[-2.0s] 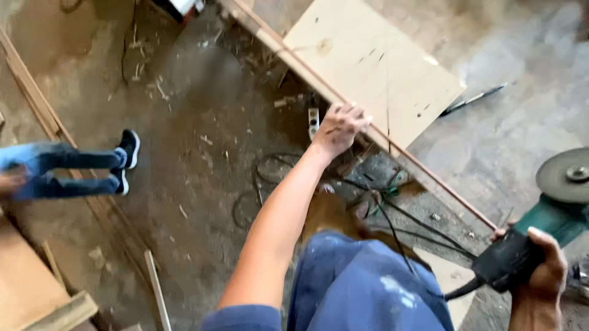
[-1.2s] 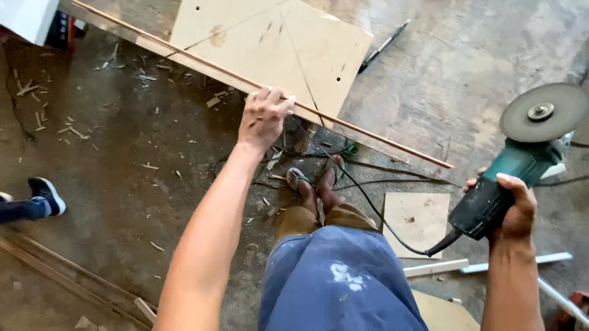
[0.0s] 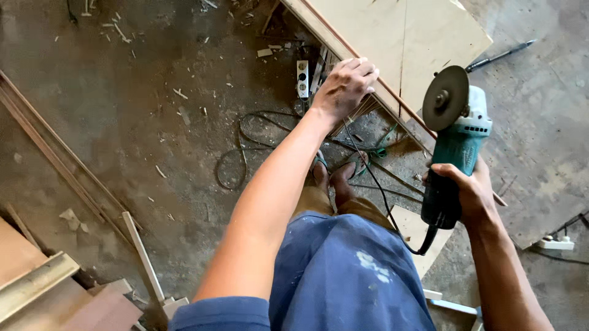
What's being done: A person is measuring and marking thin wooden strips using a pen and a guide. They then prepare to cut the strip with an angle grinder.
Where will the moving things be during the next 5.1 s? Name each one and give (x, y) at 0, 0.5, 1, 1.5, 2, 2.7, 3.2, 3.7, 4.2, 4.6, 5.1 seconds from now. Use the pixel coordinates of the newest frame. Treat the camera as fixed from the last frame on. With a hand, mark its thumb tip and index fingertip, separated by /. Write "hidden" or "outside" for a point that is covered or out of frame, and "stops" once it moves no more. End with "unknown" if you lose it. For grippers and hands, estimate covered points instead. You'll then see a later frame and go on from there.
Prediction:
green angle grinder: (455, 152) (437, 147) (434, 145) (435, 144) stops
left hand: (372, 88)/(377, 73) (368, 77)/(374, 75) stops
right hand: (436, 166)/(441, 155) (419, 161)/(431, 150) (416, 161)/(429, 149) (416, 161)/(429, 148) stops

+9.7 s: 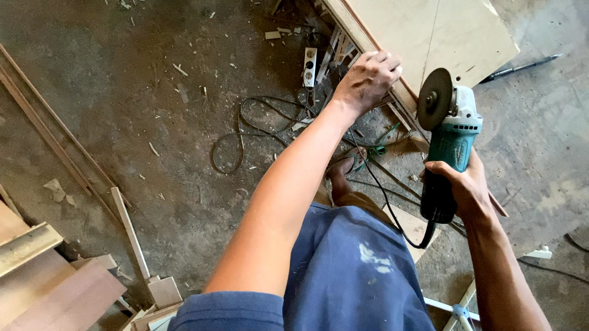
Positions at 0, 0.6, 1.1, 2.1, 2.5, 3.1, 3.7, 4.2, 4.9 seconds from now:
green angle grinder: (450, 148) (449, 149) (449, 148) (490, 150) (560, 195) (585, 240) outside outside outside
short thin wooden strip: hidden hidden hidden (443, 145) (443, 145) (443, 145) (451, 168) (416, 170) (353, 143)
left hand: (385, 70)/(395, 71) (386, 69)/(395, 70) (387, 71)/(394, 72) (391, 74)/(389, 80) (506, 253)/(453, 235) (513, 283)/(499, 253) (499, 225)/(488, 194) (440, 171)/(440, 176) (391, 162)/(384, 164)
right hand: (428, 163)/(443, 151) (428, 163)/(443, 151) (429, 162)/(444, 149) (471, 172)/(462, 155) (527, 201)/(505, 184) (588, 245)/(560, 219) outside/(577, 207) outside (574, 179)/(565, 169)

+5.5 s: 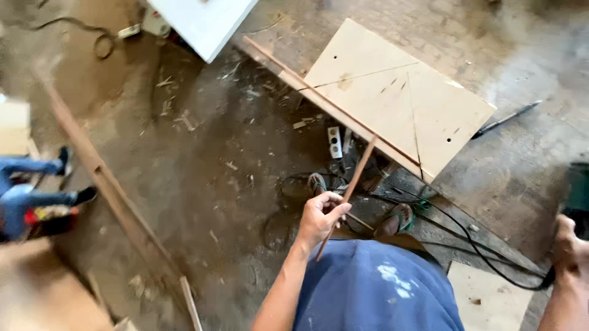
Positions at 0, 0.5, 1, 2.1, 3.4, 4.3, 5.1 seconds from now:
green angle grinder: (578, 198) outside hidden hidden hidden hidden hidden
short thin wooden strip: (348, 196) (292, 157) (242, 168) (195, 19) (202, 27) (200, 26) (204, 31)
left hand: (349, 206)/(345, 206) (269, 164)/(267, 167) (209, 166)/(209, 169) outside outside outside outside
right hand: (560, 214)/(560, 226) (545, 196)/outside unknown

